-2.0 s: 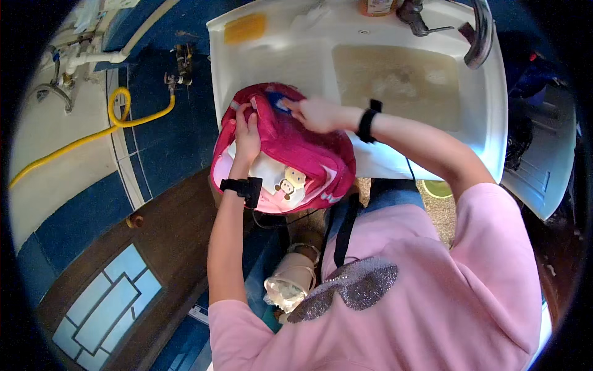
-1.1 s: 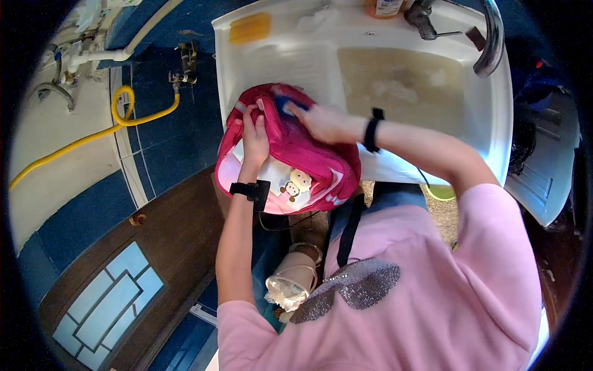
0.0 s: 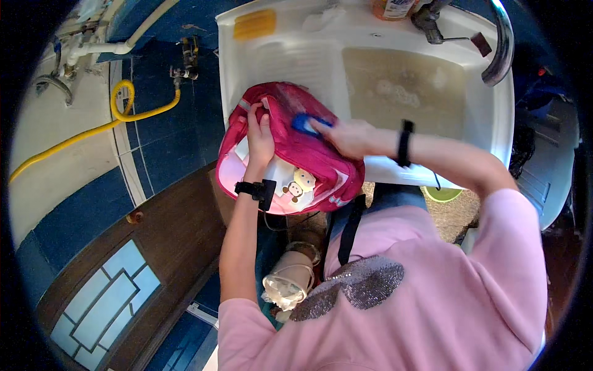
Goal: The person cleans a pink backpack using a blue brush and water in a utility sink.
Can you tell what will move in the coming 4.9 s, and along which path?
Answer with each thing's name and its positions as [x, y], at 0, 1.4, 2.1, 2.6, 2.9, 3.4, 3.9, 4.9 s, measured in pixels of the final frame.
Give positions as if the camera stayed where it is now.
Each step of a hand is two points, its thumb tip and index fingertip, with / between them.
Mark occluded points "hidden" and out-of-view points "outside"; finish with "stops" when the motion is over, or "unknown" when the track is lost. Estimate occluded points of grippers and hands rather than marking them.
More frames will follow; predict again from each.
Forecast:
blue scrub brush: [312, 125] [400, 87] [268, 87] [295, 118] [281, 103] [286, 103] [293, 112] [318, 155]
left hand: [266, 115]/[261, 104] [265, 137]/[267, 131] [272, 135]/[277, 126] [275, 134]/[282, 128] [276, 133]/[283, 127] [276, 132]/[280, 126] [275, 134]/[282, 129] [292, 153]/[291, 141]
right hand: [337, 142]/[318, 121] [398, 97]/[396, 81] [281, 104]/[267, 80] [314, 135]/[298, 109] [302, 122]/[289, 98] [305, 121]/[291, 97] [308, 130]/[300, 107] [337, 167]/[323, 147]

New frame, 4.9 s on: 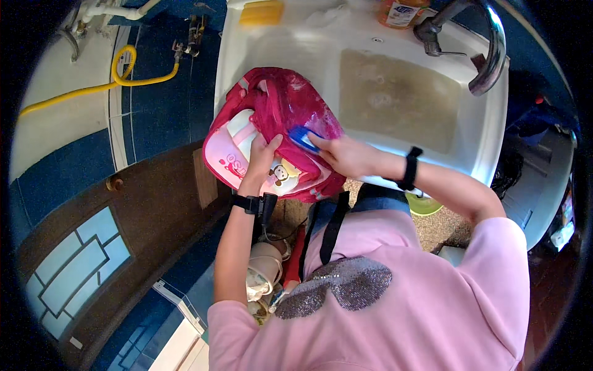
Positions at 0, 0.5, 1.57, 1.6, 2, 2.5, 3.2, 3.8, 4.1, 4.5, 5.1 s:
blue scrub brush: [307, 140] [311, 138] [333, 140] [329, 135] [316, 110] [295, 78] [290, 83] [330, 85] [332, 128] [286, 72] [295, 70]
left hand: [281, 136]/[282, 125] [279, 134]/[280, 126] [278, 133]/[280, 124] [278, 134]/[279, 124] [278, 132]/[280, 125] [281, 131]/[283, 121] [280, 128]/[279, 120] [279, 127]/[275, 127] [267, 144]/[267, 128] [274, 140]/[272, 124] [282, 134]/[278, 116]
right hand: [323, 154]/[312, 133] [329, 150]/[319, 131] [347, 156]/[334, 130] [347, 154]/[333, 128] [327, 127]/[321, 105] [303, 96]/[299, 79] [296, 91]/[292, 78] [332, 99]/[333, 81] [344, 150]/[338, 122] [291, 83]/[291, 69] [297, 79]/[299, 71]

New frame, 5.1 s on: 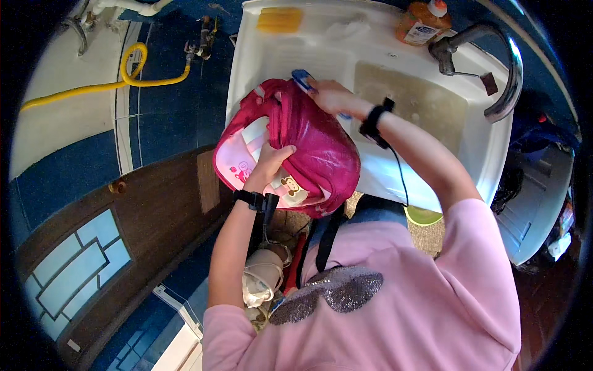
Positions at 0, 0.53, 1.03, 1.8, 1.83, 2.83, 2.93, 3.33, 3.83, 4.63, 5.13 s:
blue scrub brush: [306, 83] [308, 89] [317, 103] [405, 117] [396, 109] [311, 110] [298, 81] [329, 121] [333, 126] [376, 122] [350, 126]
left hand: [293, 146]/[288, 128] [291, 147]/[288, 132] [290, 147]/[286, 134] [299, 142]/[265, 126] [297, 143]/[260, 127] [296, 150]/[276, 128] [298, 148]/[278, 126] [297, 151]/[276, 128] [295, 151]/[275, 130] [291, 146]/[273, 127] [289, 140]/[268, 127]
right hand: [308, 91]/[309, 83] [311, 101]/[310, 92] [321, 112]/[320, 103] [397, 111]/[397, 98] [390, 112]/[389, 99] [327, 125]/[321, 106] [310, 98]/[307, 83] [339, 133]/[336, 114] [342, 139]/[338, 120] [385, 136]/[382, 121] [366, 147]/[360, 128]

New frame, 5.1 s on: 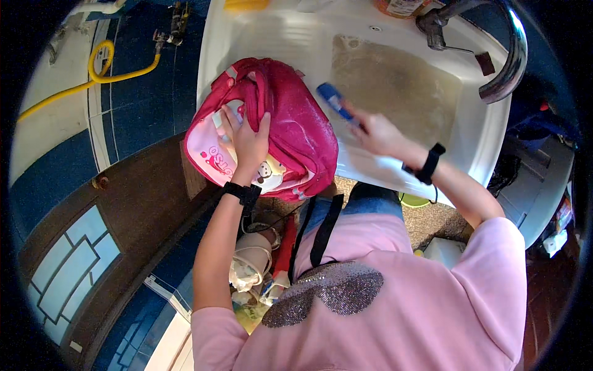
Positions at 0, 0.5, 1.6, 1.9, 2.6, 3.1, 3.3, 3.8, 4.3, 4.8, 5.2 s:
pink cartoon backpack: [263, 132] [263, 131] [267, 128] [271, 128] [243, 127] [262, 119] [269, 116] [266, 120] [267, 120] [272, 119] [272, 118]
blue scrub brush: [337, 103] [301, 106] [313, 93] [374, 94] [410, 100] [365, 98] [358, 126] [340, 122] [346, 129] [332, 105] [335, 110]
left hand: [271, 117]/[249, 103] [271, 112]/[257, 106] [271, 110]/[248, 102] [307, 145]/[284, 128] [221, 154]/[225, 133] [241, 131]/[245, 117] [254, 119]/[258, 112] [266, 121]/[270, 110] [267, 122]/[273, 114] [275, 117]/[277, 116] [275, 116]/[280, 112]
right hand: [354, 126]/[349, 105] [320, 128]/[314, 102] [326, 115]/[325, 94] [373, 110]/[374, 95] [407, 107]/[408, 101] [376, 118]/[373, 103] [375, 156]/[368, 128] [351, 146]/[348, 123] [356, 153]/[354, 131] [342, 129]/[342, 110] [345, 127]/[344, 117]

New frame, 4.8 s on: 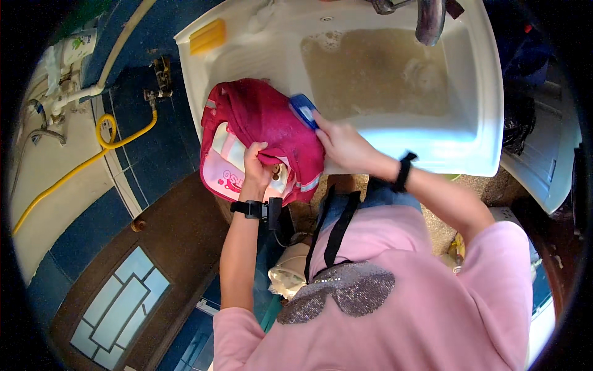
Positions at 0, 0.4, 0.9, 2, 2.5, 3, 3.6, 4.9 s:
blue scrub brush: [307, 112] [313, 116] [363, 83] [304, 108] [308, 104] [367, 73] [289, 99] [383, 74]
right hand: [322, 132]/[320, 113] [327, 129]/[326, 118] [374, 95]/[381, 96] [311, 123]/[330, 134] [311, 112]/[332, 127] [374, 89]/[374, 86] [297, 114]/[322, 126] [373, 87]/[384, 93]

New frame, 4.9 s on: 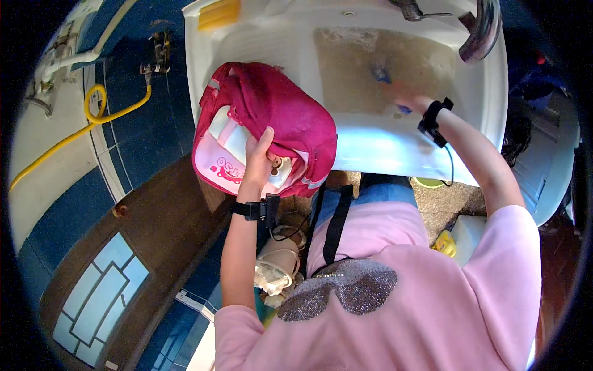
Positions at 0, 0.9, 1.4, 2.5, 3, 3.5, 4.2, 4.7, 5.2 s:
pink cartoon backpack: [264, 132] [251, 136] [254, 137] [272, 139] [267, 144] [264, 148] [264, 153] stops
blue scrub brush: [385, 78] [270, 116] [276, 126] [312, 52] [292, 83] [225, 74] [238, 85] stops
left hand: [265, 130]/[272, 127] [230, 118]/[243, 117] [234, 98]/[234, 94] [233, 135]/[227, 113] [235, 131]/[235, 109] [242, 121]/[243, 104] [236, 121]/[238, 104] [239, 120]/[242, 108] [239, 122]/[239, 111]
right hand: [375, 90]/[384, 97] [286, 127]/[312, 123] [293, 135]/[314, 128] [318, 80]/[329, 77] [308, 101]/[328, 95] [242, 85]/[260, 73] [258, 97]/[276, 85] stops

